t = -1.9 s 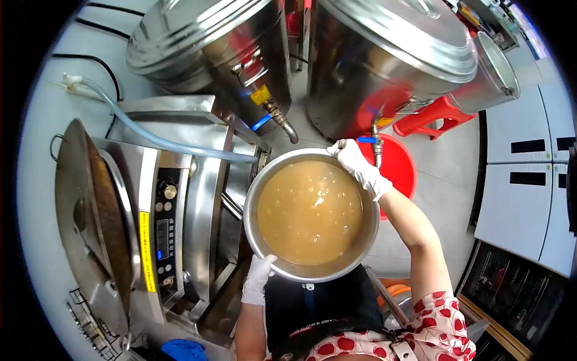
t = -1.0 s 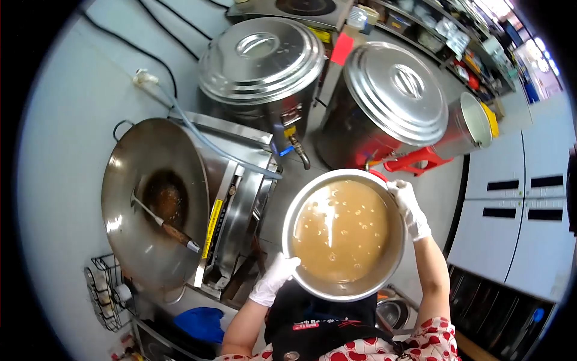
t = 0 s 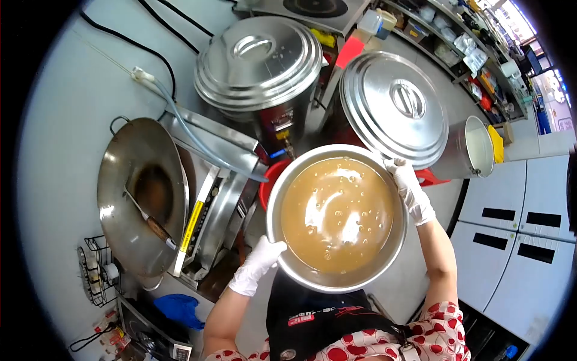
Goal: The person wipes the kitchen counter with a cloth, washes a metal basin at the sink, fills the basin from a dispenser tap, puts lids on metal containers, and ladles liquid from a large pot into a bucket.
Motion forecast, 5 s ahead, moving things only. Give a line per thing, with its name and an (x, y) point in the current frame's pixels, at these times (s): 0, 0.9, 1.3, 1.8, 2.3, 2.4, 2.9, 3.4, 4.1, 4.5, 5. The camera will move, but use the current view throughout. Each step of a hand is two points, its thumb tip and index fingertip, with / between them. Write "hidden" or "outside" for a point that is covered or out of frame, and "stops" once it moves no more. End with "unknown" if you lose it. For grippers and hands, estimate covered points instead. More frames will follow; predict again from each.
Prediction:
metal basin: (336, 218) (322, 104) (335, 54) (341, 29) (340, 26) (337, 30) (335, 15) (318, 4) outside stops
left hand: (285, 244)/(286, 248) (249, 105)/(245, 100) (279, 41)/(276, 40) (304, 5)/(301, 4) outside (307, 1)/(301, 2) (316, 15)/(321, 18) (280, 0)/(280, 4) outside (263, 127)/(264, 122) (237, 256)/(243, 253)
right hand: (385, 163)/(383, 165) (375, 44)/(376, 52) (375, 10)/(381, 18) (382, 5)/(385, 11) (379, 6)/(383, 13) (379, 6)/(383, 13) (376, 5)/(377, 12) (365, 3)/(363, 7) outside (253, 46)/(250, 43) (246, 38)/(248, 37)

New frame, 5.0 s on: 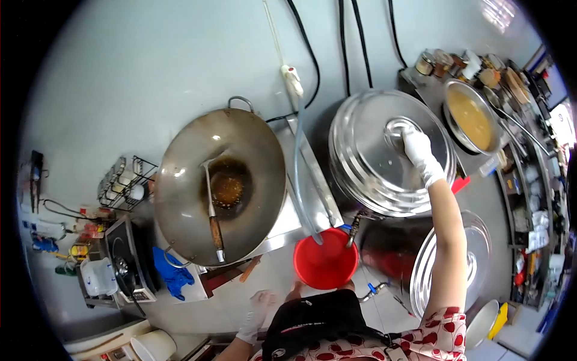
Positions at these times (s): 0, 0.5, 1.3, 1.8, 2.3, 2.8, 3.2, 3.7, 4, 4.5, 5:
steel pot lid: (392, 152) (443, 114) (403, 169) (475, 283) (464, 296) (472, 299) (475, 296) (476, 303) (474, 298) (473, 297) (480, 301)
left hand: (267, 294)/(272, 292) (255, 298)/(259, 298) (264, 296)/(265, 298) (299, 303)/(300, 301) (366, 338)/(363, 337) (368, 327)/(366, 326) (360, 321)/(357, 320) (476, 338)/(484, 331) (491, 327)/(498, 319) (496, 320)/(500, 315) (491, 341)/(491, 341)
right hand: (406, 135)/(408, 133) (434, 130)/(433, 120) (446, 176)/(435, 166) (498, 298)/(494, 292) (481, 312)/(482, 310) (480, 324)/(491, 316) (469, 328)/(482, 316) (482, 344)/(489, 338) (479, 352)/(485, 347) (506, 326)/(508, 319) (535, 272)/(535, 265)

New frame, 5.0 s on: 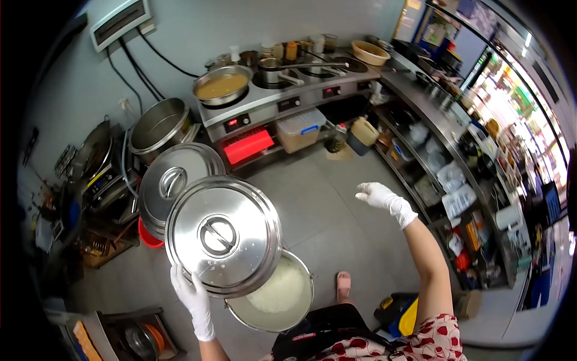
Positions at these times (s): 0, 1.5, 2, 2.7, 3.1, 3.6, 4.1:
long-handled metal ladle: (298, 66) (297, 65) (282, 62) (190, 348) (192, 353) (148, 298) (147, 251)
left hand: (192, 275)/(179, 266) (332, 196)/(324, 199) (385, 297)/(380, 309) outside outside outside (105, 289)/(105, 286)
right hand: (358, 196)/(360, 189) (323, 60)/(320, 64) (326, 71)/(322, 72) outside outside (145, 317)/(147, 323) (137, 256)/(136, 260)

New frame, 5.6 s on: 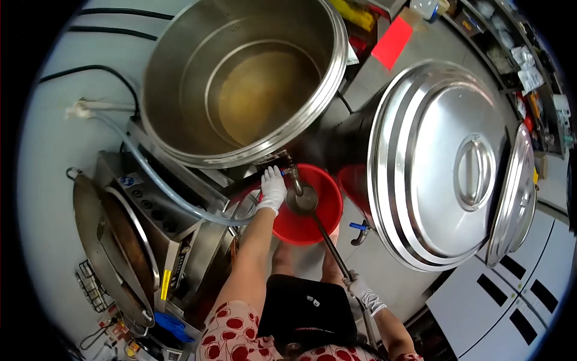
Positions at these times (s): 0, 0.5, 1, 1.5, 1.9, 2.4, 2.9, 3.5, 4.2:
left hand: (278, 179)/(273, 165) (299, 177)/(299, 184) (191, 145)/(223, 165) (219, 144)/(230, 141) (221, 149)/(232, 145) (221, 152)/(232, 149) (222, 156)/(234, 153) (224, 162)/(237, 157) (224, 163)/(238, 160)

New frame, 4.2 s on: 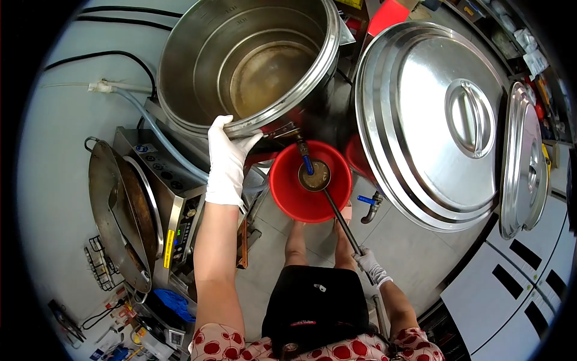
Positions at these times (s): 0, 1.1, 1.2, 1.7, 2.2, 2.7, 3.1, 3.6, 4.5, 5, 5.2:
long-handled metal ladle: (337, 212) (338, 214) (338, 214) (339, 215) (339, 215) (336, 211) (337, 210) (341, 214) (336, 221) (336, 228) (338, 238)
left hand: (228, 115)/(242, 116) (230, 119)/(240, 121) (230, 119)/(240, 121) (228, 118)/(241, 120) (228, 118)/(241, 120) (224, 102)/(238, 105) (222, 100)/(241, 107) (221, 98)/(242, 112) (218, 133)/(226, 144) (268, 247)/(270, 240) (268, 263)/(269, 257)
right hand: (354, 255)/(355, 254) (353, 256)/(355, 255) (353, 256)/(355, 255) (355, 256)/(356, 255) (355, 257)/(357, 256) (353, 255)/(354, 253) (355, 252)/(356, 250) (358, 253)/(359, 249) (346, 260)/(348, 258) (346, 270)/(348, 268) (347, 280)/(348, 277)

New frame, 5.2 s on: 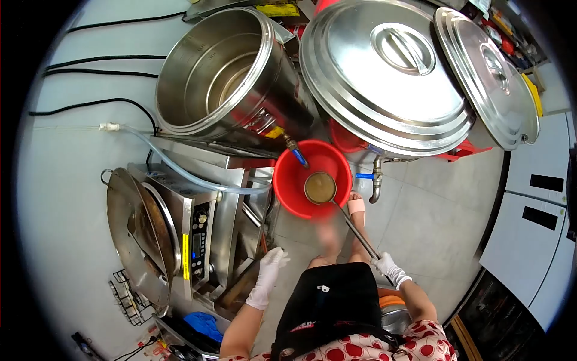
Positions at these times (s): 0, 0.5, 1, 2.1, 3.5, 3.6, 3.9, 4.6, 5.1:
long-handled metal ladle: (349, 221) (355, 258) (256, 77) outside (354, 237) (352, 235) (325, 201) stops
left hand: (280, 251)/(282, 248) (264, 268)/(268, 264) (260, 277)/(266, 275) (293, 298)/(297, 297) (203, 142)/(218, 149) (192, 121)/(215, 141) (216, 111)/(220, 109) (219, 119)/(223, 121) (222, 121)/(226, 125)
right hand: (370, 260)/(371, 258) (399, 323)/(403, 320) unknown

